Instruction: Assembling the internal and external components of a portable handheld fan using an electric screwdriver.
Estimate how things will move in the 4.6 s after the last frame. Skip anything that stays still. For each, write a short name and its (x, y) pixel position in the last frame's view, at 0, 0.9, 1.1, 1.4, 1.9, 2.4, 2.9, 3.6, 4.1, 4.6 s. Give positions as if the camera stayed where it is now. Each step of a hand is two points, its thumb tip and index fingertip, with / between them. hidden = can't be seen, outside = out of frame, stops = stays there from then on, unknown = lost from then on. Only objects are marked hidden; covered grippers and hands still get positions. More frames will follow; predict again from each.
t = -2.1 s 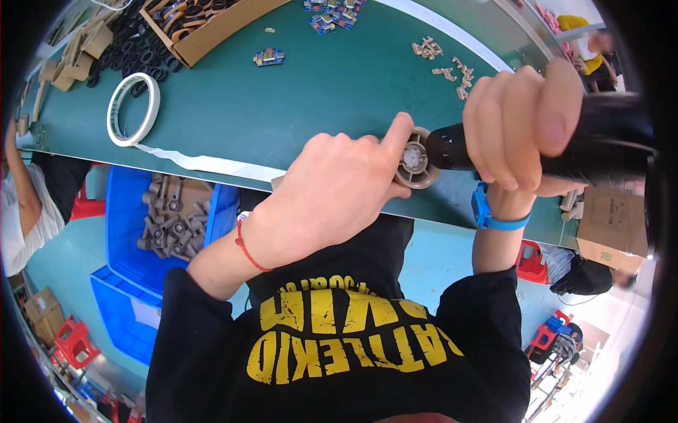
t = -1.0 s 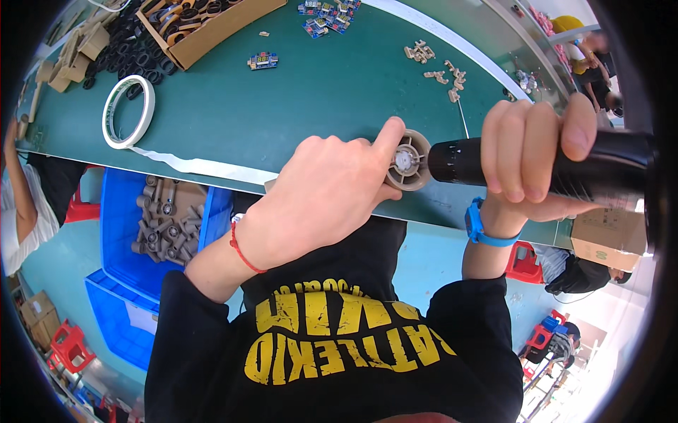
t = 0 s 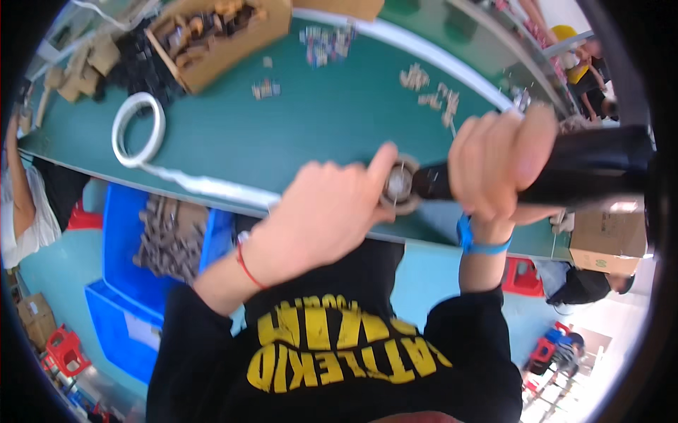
beige handheld fan housing: (398, 185) (370, 194) (370, 192) (387, 185) (435, 54) (538, 219) (557, 229) (537, 161) (539, 156) (557, 173)
black corded electric screwdriver: (540, 171) (400, 130) (476, 151) (495, 172) (482, 159) stops
left hand: (381, 212)/(384, 160) (371, 220)/(358, 172) (368, 220)/(361, 167) (384, 222)/(383, 149) (459, 143)/(413, 59) (530, 282)/(527, 183) (431, 238)/(447, 219) (423, 248)/(441, 237) (430, 248)/(439, 239) unknown
right hand: (597, 203)/(523, 173) (569, 168)/(417, 167) (593, 209)/(518, 161) (554, 178)/(523, 168) (496, 201)/(516, 187) (511, 244)/(524, 210) (555, 245)/(546, 230) (537, 165)/(530, 169) (535, 166)/(534, 173) (569, 183)/(573, 174)

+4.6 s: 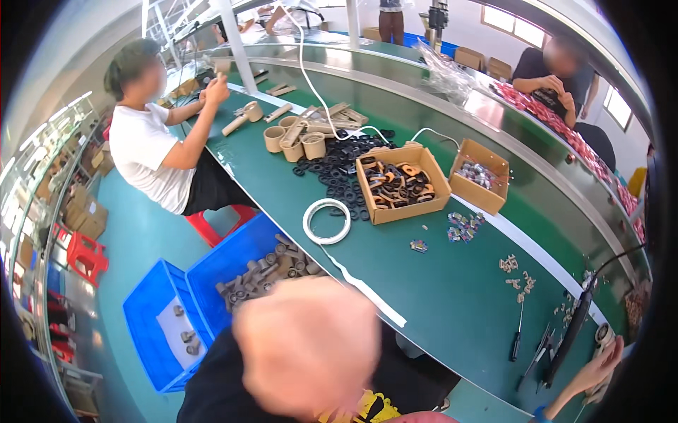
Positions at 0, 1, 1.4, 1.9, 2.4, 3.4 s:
right hand: (611, 348)/(617, 340) (322, 322)/(325, 320) (318, 312)/(322, 313) (311, 315)/(313, 313) (310, 317)/(312, 319) (310, 304)/(309, 308)

